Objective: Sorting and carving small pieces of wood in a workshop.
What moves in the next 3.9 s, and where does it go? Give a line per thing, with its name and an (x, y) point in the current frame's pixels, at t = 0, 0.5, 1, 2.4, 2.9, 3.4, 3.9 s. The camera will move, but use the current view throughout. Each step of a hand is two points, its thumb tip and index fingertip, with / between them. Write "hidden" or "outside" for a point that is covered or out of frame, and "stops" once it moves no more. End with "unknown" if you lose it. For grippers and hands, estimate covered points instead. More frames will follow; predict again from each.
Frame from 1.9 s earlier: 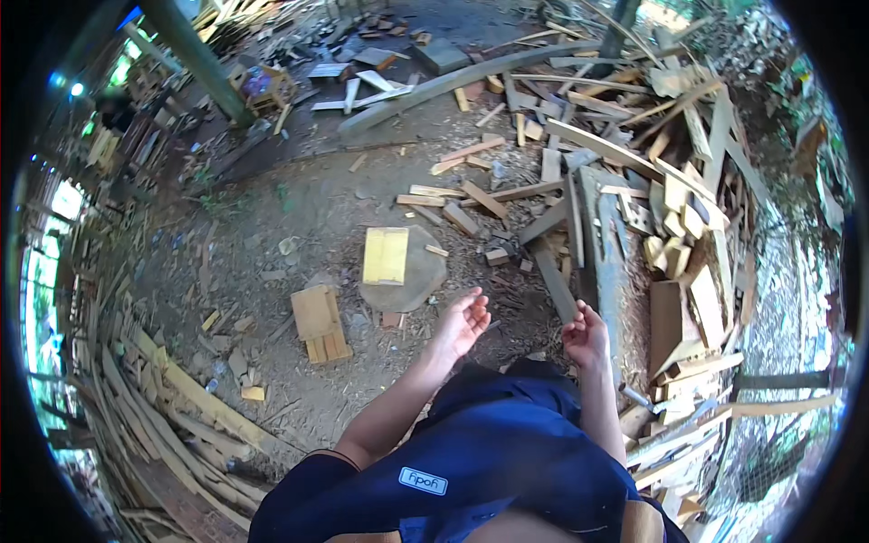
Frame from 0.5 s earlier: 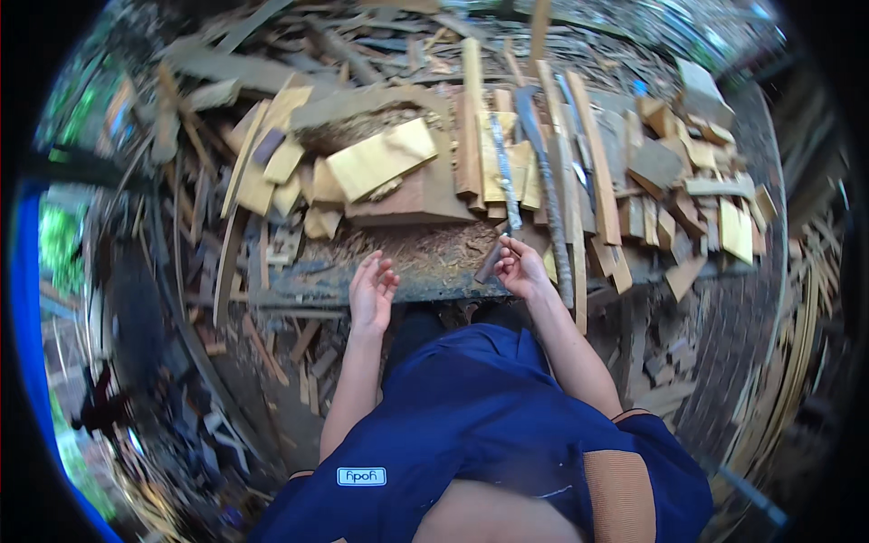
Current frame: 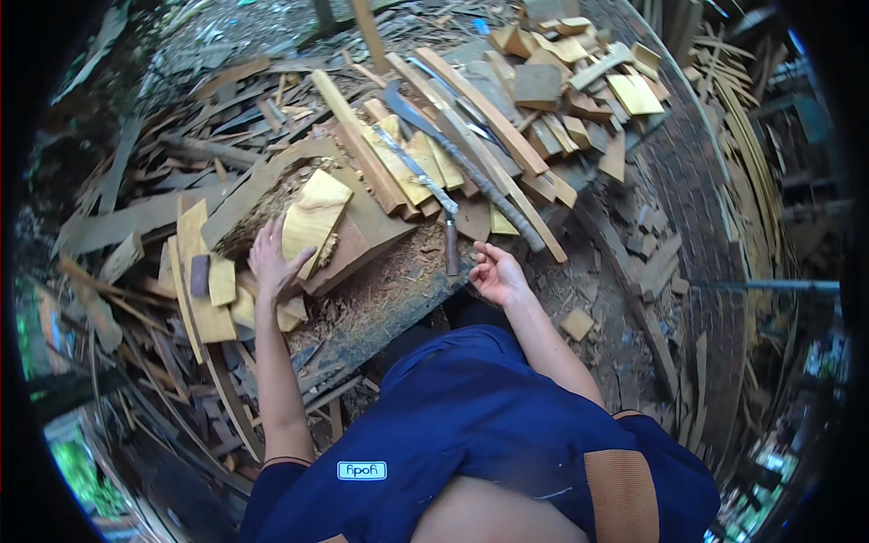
long-handled curved machete: (459, 160) (459, 160) (459, 160) (500, 127) (502, 128) (496, 126) (494, 123)
left hand: (313, 248)/(282, 213) (320, 258)/(287, 228) (337, 290)/(307, 266) (355, 274)/(322, 262) (357, 273)/(325, 258) (356, 269)/(321, 258) (351, 267)/(331, 272)
right hand: (486, 245)/(477, 244) (496, 261)/(486, 259) (485, 219)/(475, 221) (518, 230)/(516, 228) (529, 203)/(537, 195) (519, 204)/(520, 180) (516, 201)/(517, 176)

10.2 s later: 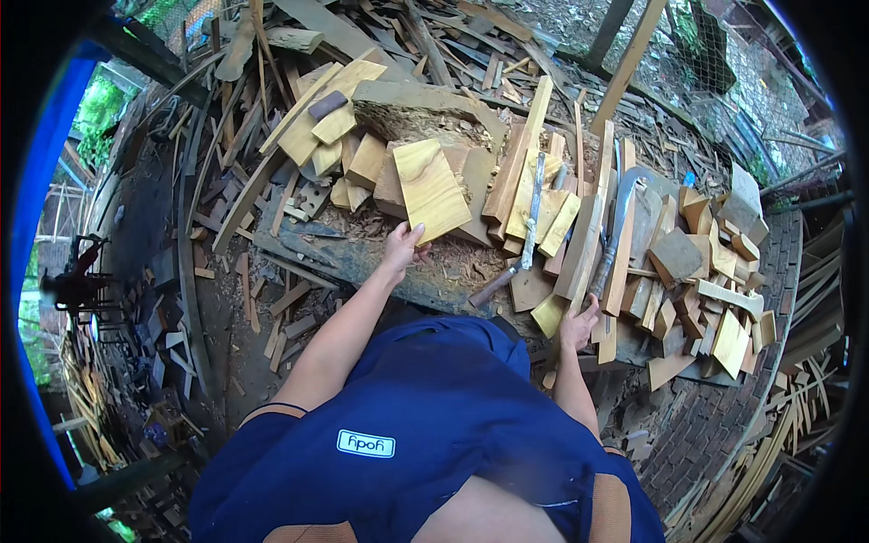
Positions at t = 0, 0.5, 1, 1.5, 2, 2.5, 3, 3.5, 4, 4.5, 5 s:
yellow wooden board: (430, 189) (431, 193) (430, 194) (434, 201) (436, 205) (424, 217) (433, 168) (425, 159) (432, 164) (449, 161) (443, 160)
left hand: (422, 225)/(423, 227) (421, 227)/(422, 229) (407, 204)/(383, 187) (430, 183)/(415, 142) (435, 186)/(420, 146) (407, 204)/(392, 172) (408, 180)/(390, 168) (410, 163)/(404, 142) (419, 182)/(419, 165) (442, 177)/(437, 157) (437, 173)/(430, 153)
right hand: (576, 312)/(593, 298) (576, 312)/(593, 297) (574, 312)/(593, 295) (547, 319)/(558, 300) (483, 281)/(488, 274) (451, 241)/(458, 232) (483, 204)/(490, 195) (535, 290)/(536, 286) (543, 267)/(545, 262) (564, 271)/(586, 262) (565, 270)/(586, 261)

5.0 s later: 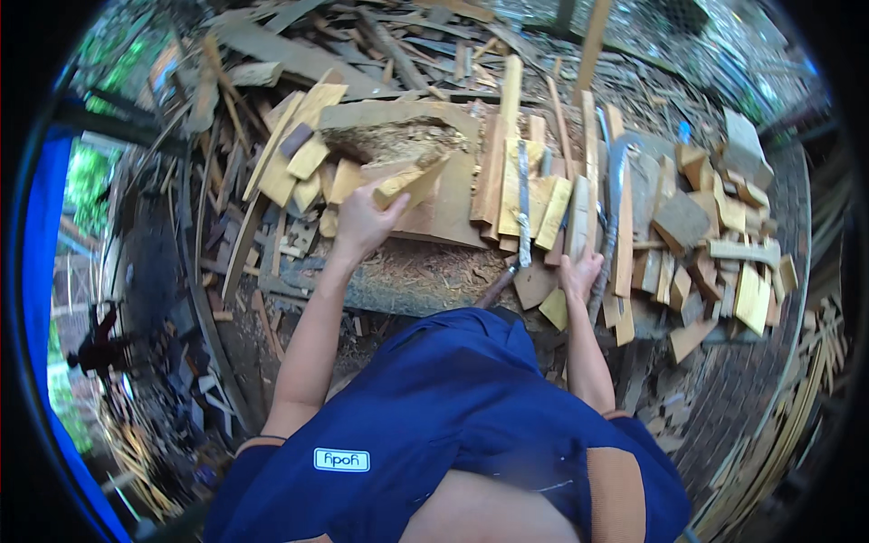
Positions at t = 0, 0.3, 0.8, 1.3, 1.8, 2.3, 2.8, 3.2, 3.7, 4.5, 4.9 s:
yellow wooden board: (411, 181) (419, 178) (421, 180) (414, 183) (435, 208) (439, 242) (439, 240) (401, 214) (404, 242) (428, 254) (394, 201)
thick gray-brown wooden stick: (577, 217) (535, 181) (632, 75) (602, 36) (496, 182) (561, 229) (560, 243) (563, 240) (572, 260) stops
left hand: (407, 197)/(398, 176) (415, 195)/(409, 173) (413, 200)/(405, 180) (405, 202)/(399, 181) (415, 233)/(421, 205) (430, 277)/(446, 254) (428, 278)/(446, 254) (388, 234)/(386, 212) (351, 246)/(357, 227) (389, 231)/(398, 228) (364, 169)/(350, 146)
right hand: (568, 258)/(587, 244) (532, 241)/(551, 216) (519, 142)/(547, 119) (515, 132)/(562, 110) (514, 234)/(535, 210) (549, 267)/(571, 258) (544, 273)/(566, 267) (547, 277)/(571, 264) (496, 207)/(484, 202) (488, 230)/(482, 232) (449, 233)/(454, 215)

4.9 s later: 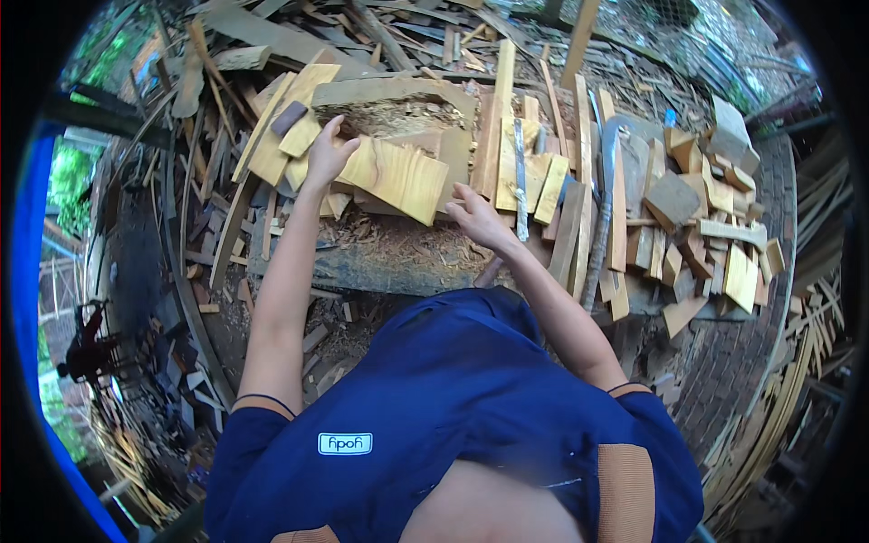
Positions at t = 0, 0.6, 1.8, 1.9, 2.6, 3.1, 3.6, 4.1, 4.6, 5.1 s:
left hand: (362, 143)/(347, 121) (407, 211)/(404, 189) (466, 264)/(471, 276) (467, 266)/(470, 281) (485, 274)/(488, 289) (502, 284)/(511, 290) (457, 282)/(469, 285) (350, 373)/(353, 364) (332, 428)/(327, 419) (321, 413)/(318, 405)
right hand: (450, 206)/(453, 189) (503, 253)/(498, 249) (465, 251)/(458, 236) (467, 253)/(459, 242) (494, 269)/(479, 262) (497, 275)/(486, 264) (432, 279)/(422, 275) (323, 389)/(321, 387) (318, 380)/(315, 374) (331, 370)/(328, 366)

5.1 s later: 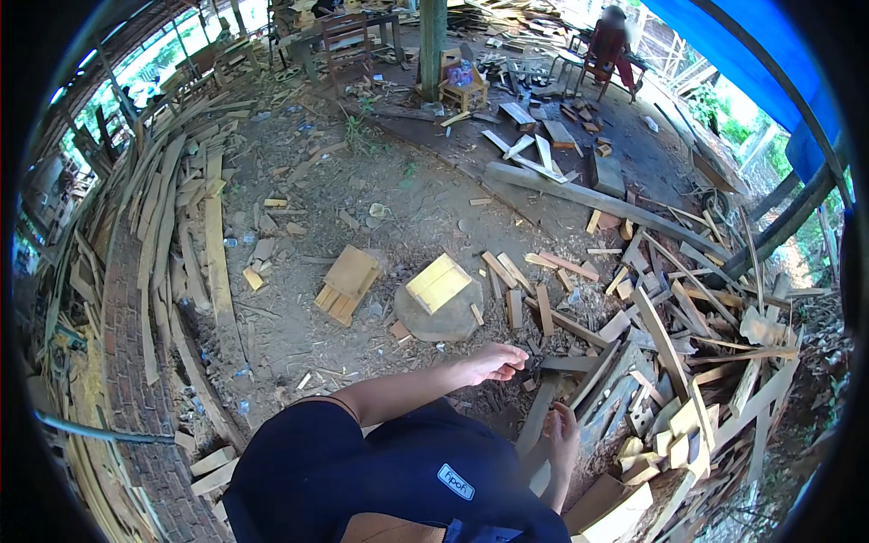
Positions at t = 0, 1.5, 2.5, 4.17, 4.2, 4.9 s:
left hand: (519, 358)/(525, 359) (475, 337)/(484, 337) (470, 337)/(479, 337) (474, 337)/(488, 331) (479, 339)/(495, 330) (497, 527)/(634, 542)
right hand: (555, 414)/(554, 405) (522, 394)/(522, 385) (520, 394)/(521, 386) (518, 389)/(517, 380) (517, 389)/(516, 380) (527, 399)/(527, 390)

